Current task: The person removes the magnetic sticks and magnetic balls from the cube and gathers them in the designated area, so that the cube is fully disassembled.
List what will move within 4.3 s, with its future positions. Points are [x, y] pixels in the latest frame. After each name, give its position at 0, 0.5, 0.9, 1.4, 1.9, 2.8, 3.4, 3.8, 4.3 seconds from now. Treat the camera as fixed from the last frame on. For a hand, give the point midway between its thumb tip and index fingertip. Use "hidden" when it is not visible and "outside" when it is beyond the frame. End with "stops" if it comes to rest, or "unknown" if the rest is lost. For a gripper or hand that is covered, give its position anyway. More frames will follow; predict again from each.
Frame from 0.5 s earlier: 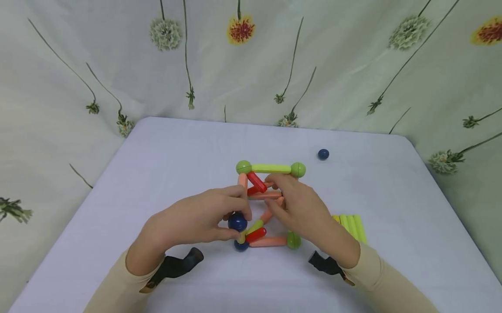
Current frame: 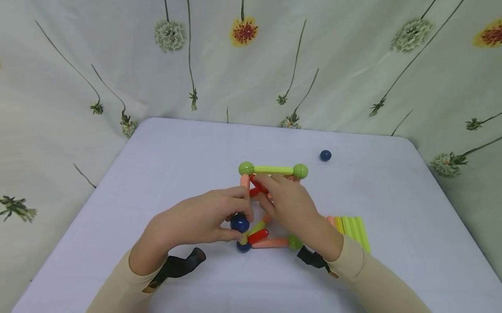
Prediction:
short red magnetic stick: [260, 185] [273, 197] [306, 196] [367, 189] [391, 191] stops
right hand: [247, 190] [261, 199] [297, 198] [358, 189] [381, 193] [383, 191] [314, 191] [281, 206] [286, 207]

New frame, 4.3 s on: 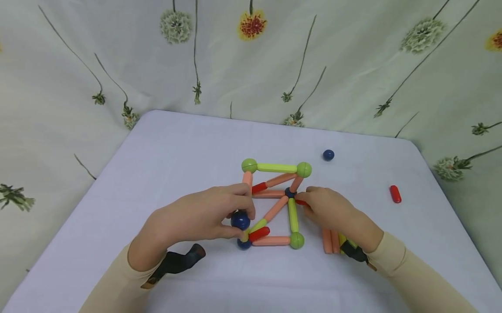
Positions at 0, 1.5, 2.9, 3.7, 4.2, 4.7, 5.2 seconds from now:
short red magnetic stick: [302, 203] [409, 188] [403, 192] stops
short red magnetic stick: [260, 234] [260, 234] [260, 234] [260, 244] [265, 245] [309, 212] [353, 200]
right hand: [289, 205] [401, 191] [290, 212] [245, 245] [249, 245] [294, 212] [339, 200]

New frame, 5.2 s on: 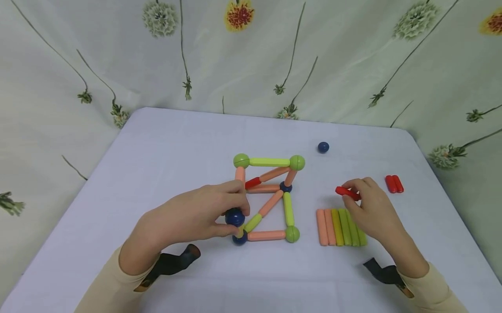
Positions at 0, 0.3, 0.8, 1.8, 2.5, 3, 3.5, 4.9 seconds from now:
short red magnetic stick: [347, 193] [361, 189] [386, 186] [403, 183] stops
right hand: [333, 193] [348, 189] [374, 185] [397, 182] [372, 172] [304, 167] [276, 164] [273, 168]

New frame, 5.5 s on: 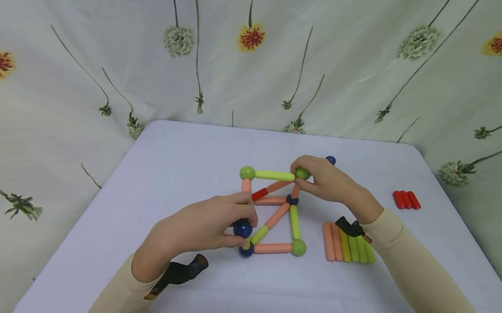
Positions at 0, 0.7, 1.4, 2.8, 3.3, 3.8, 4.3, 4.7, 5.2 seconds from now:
green magnetic ball: [303, 174] [307, 173] [316, 166] [345, 159] [340, 160] stops
right hand: [284, 178] [287, 178] [295, 171] [331, 160] [329, 160] [334, 160] [330, 152] [285, 159] [247, 178]

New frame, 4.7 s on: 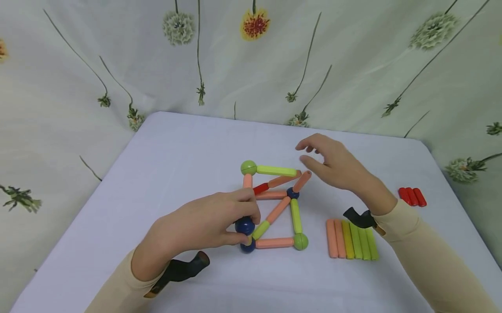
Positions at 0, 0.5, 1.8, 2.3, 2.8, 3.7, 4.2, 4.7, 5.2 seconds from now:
long lime green magnetic stick: [277, 171] [271, 171] [334, 167] [375, 206] [382, 241] [377, 242] stops
right hand: [289, 154] [249, 174] [313, 162] [349, 192] [358, 221] [347, 202] [313, 177] [269, 184] [260, 189]

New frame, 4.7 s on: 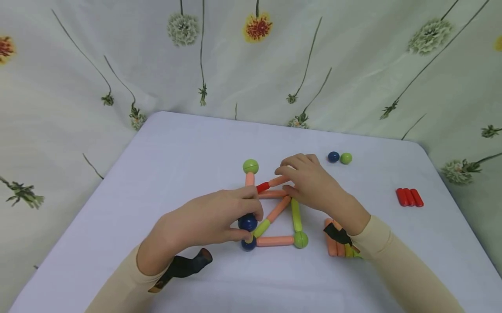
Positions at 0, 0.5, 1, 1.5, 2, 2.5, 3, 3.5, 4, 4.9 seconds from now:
long pink magnetic stick: [282, 180] [284, 175] [286, 169] [319, 171] [362, 195] [385, 223] [384, 238] [379, 239] [378, 240] hidden
right hand: [270, 182] [261, 187] [269, 168] [300, 165] [341, 181] [366, 209] [363, 222] [360, 224] [357, 221] [286, 186]

